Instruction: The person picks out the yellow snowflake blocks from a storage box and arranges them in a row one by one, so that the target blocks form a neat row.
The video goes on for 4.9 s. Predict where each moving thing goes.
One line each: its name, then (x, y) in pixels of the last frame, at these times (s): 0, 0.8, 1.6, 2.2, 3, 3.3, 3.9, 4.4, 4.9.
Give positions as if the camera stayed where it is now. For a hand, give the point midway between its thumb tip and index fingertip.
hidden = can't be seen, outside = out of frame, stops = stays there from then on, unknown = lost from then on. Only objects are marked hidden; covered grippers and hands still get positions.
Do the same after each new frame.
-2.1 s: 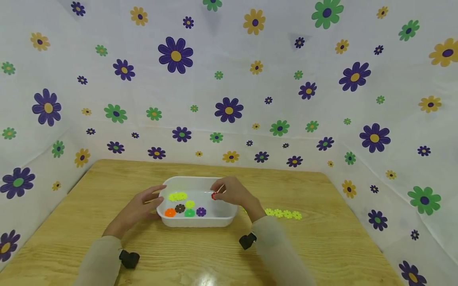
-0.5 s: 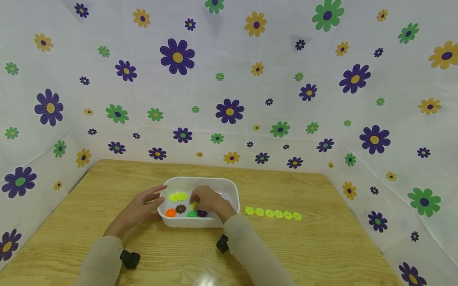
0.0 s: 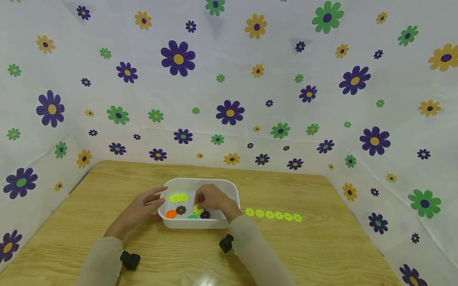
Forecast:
yellow snowflake block: (198, 210) (211, 204) (229, 201) (241, 202) (258, 203) (263, 202) (275, 205) (282, 205) (290, 206)
right hand: (199, 204) (213, 198) (230, 196) (242, 196) (258, 197) (264, 197) (276, 200) (282, 201) (291, 201)

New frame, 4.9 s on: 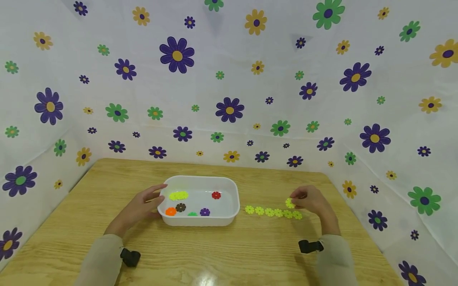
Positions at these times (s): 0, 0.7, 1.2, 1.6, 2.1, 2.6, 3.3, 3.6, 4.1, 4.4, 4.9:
yellow snowflake block: (290, 203) (301, 206) (303, 209) (304, 211) (306, 213) stops
right hand: (291, 199) (302, 202) (304, 205) (305, 207) (307, 208) (308, 209) (300, 201) (285, 197) (257, 190) (238, 188) (217, 189)

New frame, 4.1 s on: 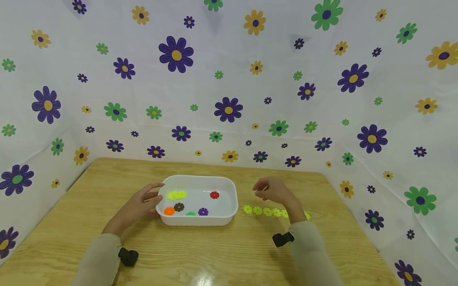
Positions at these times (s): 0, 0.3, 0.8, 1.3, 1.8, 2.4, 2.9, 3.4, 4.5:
yellow snowflake block: (182, 194) (182, 194) (182, 194) (182, 194) (182, 194) (181, 196) (184, 201) (195, 205) (226, 194)
right hand: (256, 190) (237, 188) (216, 189) (199, 190) (184, 193) (182, 196) (186, 200) (191, 200) (226, 190)

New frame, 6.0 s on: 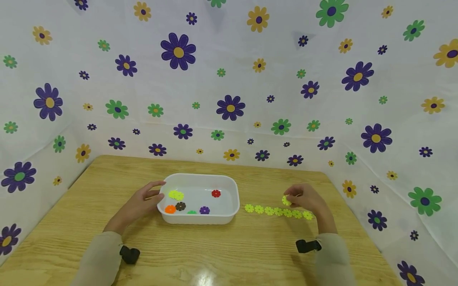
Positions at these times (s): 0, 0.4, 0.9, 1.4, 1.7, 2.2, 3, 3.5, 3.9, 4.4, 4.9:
yellow snowflake block: (286, 200) (300, 204) (309, 208) (315, 213) (316, 215) stops
right hand: (285, 196) (299, 200) (309, 203) (316, 207) (316, 209) (314, 210) (315, 207) (295, 198) (270, 189) (239, 185) (208, 189)

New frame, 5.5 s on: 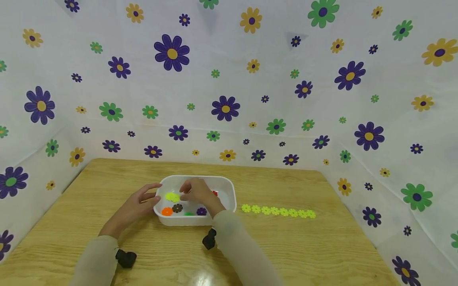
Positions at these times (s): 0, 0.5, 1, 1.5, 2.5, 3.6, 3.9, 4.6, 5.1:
yellow snowflake block: (175, 198) (174, 197) (174, 200) (180, 197) (208, 190) (251, 192) (263, 194) (287, 199) (305, 204)
right hand: (183, 194) (178, 195) (180, 196) (185, 193) (211, 184) (253, 186) (265, 188) (288, 193) (306, 198)

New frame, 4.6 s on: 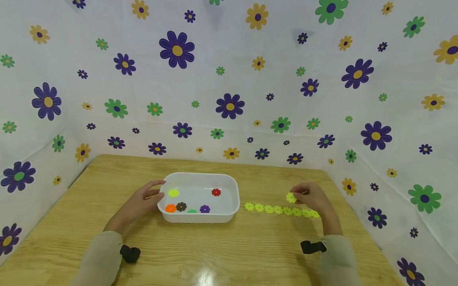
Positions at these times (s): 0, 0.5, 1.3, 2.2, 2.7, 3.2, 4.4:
yellow snowflake block: (291, 198) (309, 204) (319, 206) (324, 213) stops
right hand: (292, 192) (310, 198) (321, 201) (327, 208) (326, 208) (309, 192) (222, 183)

